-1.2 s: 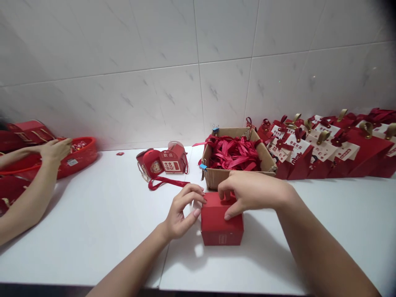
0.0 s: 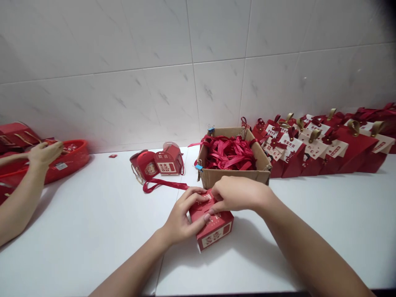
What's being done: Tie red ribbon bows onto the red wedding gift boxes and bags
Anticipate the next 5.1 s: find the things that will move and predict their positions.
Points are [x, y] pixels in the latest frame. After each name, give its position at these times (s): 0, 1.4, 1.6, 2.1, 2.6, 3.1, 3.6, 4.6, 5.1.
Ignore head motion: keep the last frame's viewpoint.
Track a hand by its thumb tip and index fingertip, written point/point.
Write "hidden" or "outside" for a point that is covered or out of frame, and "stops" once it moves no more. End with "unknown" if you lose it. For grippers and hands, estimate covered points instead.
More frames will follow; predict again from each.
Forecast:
square red gift box with rounded flaps: [212, 221] [208, 212] [208, 212] [209, 214] [210, 225] [211, 226] stops
red satin ribbon: hidden hidden [270, 174] [256, 210] [249, 211] [249, 215] [247, 219] [250, 229] [243, 232]
left hand: [207, 217]/[209, 203] [204, 204]/[204, 196] [204, 204]/[204, 196] [200, 206]/[204, 200] [205, 218]/[213, 204] [208, 216]/[215, 204] [208, 213]/[216, 206] [208, 210]/[211, 213] [197, 198]/[198, 206]

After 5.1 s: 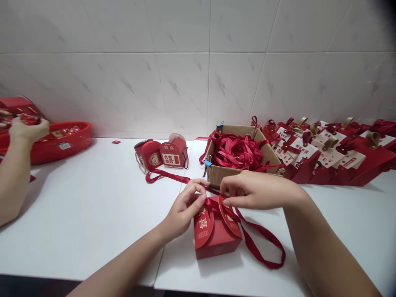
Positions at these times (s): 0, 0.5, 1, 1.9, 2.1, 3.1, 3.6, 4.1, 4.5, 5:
red satin ribbon: [252, 235] [242, 210] [286, 183] [232, 217] [232, 217] [201, 201] [208, 202] [211, 200] [212, 200] [215, 202]
left hand: [205, 195]/[205, 203] [214, 228]/[213, 200] [217, 228]/[221, 202] [206, 226]/[206, 196] [194, 204]/[200, 192] [116, 107]/[119, 155] [140, 108]/[133, 144] [187, 158]/[171, 171] [177, 172]/[154, 176] [179, 173]/[157, 177]
right hand: [227, 203]/[229, 203] [231, 160]/[235, 167] outside/[344, 119] [206, 204]/[211, 212] [205, 203]/[207, 210] [245, 216]/[249, 213] [253, 189]/[243, 192] [241, 191]/[256, 195] [247, 208]/[256, 206] [252, 213]/[254, 199]

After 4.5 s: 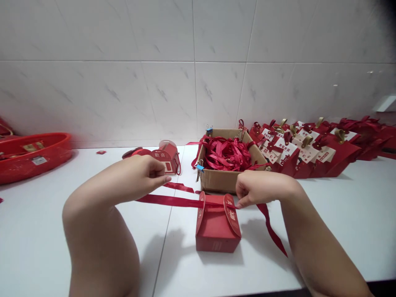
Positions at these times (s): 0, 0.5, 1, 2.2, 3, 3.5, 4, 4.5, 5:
red satin ribbon: [207, 205] [210, 205] [209, 205] [202, 207] [210, 210] [205, 215] [206, 215] [207, 209] [212, 201]
left hand: [170, 180]/[147, 186] [172, 180]/[150, 187] [178, 186]/[154, 193] [167, 188]/[147, 193] [154, 189]/[173, 173] [136, 139]/[135, 131] [128, 115]/[120, 119] [191, 89]/[190, 96] [213, 122]/[213, 120]
right hand: [240, 208]/[249, 206] [245, 212]/[246, 199] [243, 194]/[245, 200] [229, 205]/[247, 215] [270, 216]/[271, 213] [314, 207]/[308, 209] [257, 142]/[259, 146] [239, 138]/[231, 142] [223, 134]/[218, 133]

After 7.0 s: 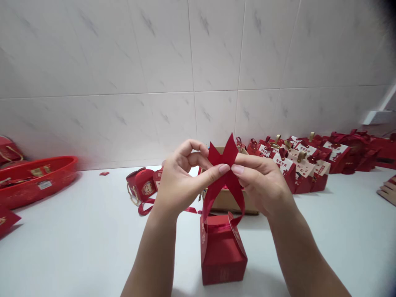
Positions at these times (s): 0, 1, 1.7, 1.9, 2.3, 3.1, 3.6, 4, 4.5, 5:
red satin ribbon: [222, 177] [226, 189] [222, 182] [222, 185] [225, 199] [222, 229] [224, 236] [222, 233] stops
left hand: [231, 166]/[210, 159] [222, 170]/[219, 169] [221, 172]/[217, 163] [219, 175]/[215, 165] [188, 196]/[186, 190] [157, 257]/[155, 251] [210, 234]/[211, 224] [219, 240]/[219, 226] [213, 231]/[202, 223] [216, 234]/[199, 240]
right hand: [230, 167]/[222, 172] [232, 184]/[223, 187] [232, 175]/[224, 177] [239, 173]/[231, 173] [259, 191]/[259, 201] [294, 244]/[309, 259] [246, 247]/[236, 225] [230, 248]/[215, 228] [238, 228]/[241, 235] [229, 235]/[249, 242]

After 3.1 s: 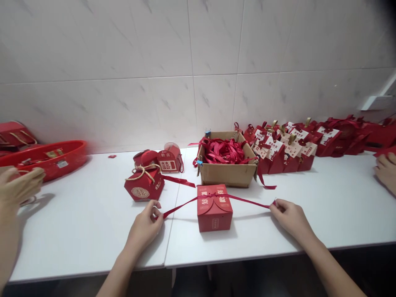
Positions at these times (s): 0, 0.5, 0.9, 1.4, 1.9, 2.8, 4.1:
left hand: [162, 214]/[161, 211] [203, 193]/[204, 188] [210, 199]/[211, 190] [206, 193]/[197, 189] [208, 195]/[195, 201] [208, 195]/[190, 204] [208, 197]/[210, 194]
right hand: [271, 206]/[281, 216] [229, 200]/[223, 187] [218, 204]/[207, 191] [226, 192]/[228, 198] [218, 196]/[234, 202] [221, 197]/[242, 200] [214, 190]/[216, 181]

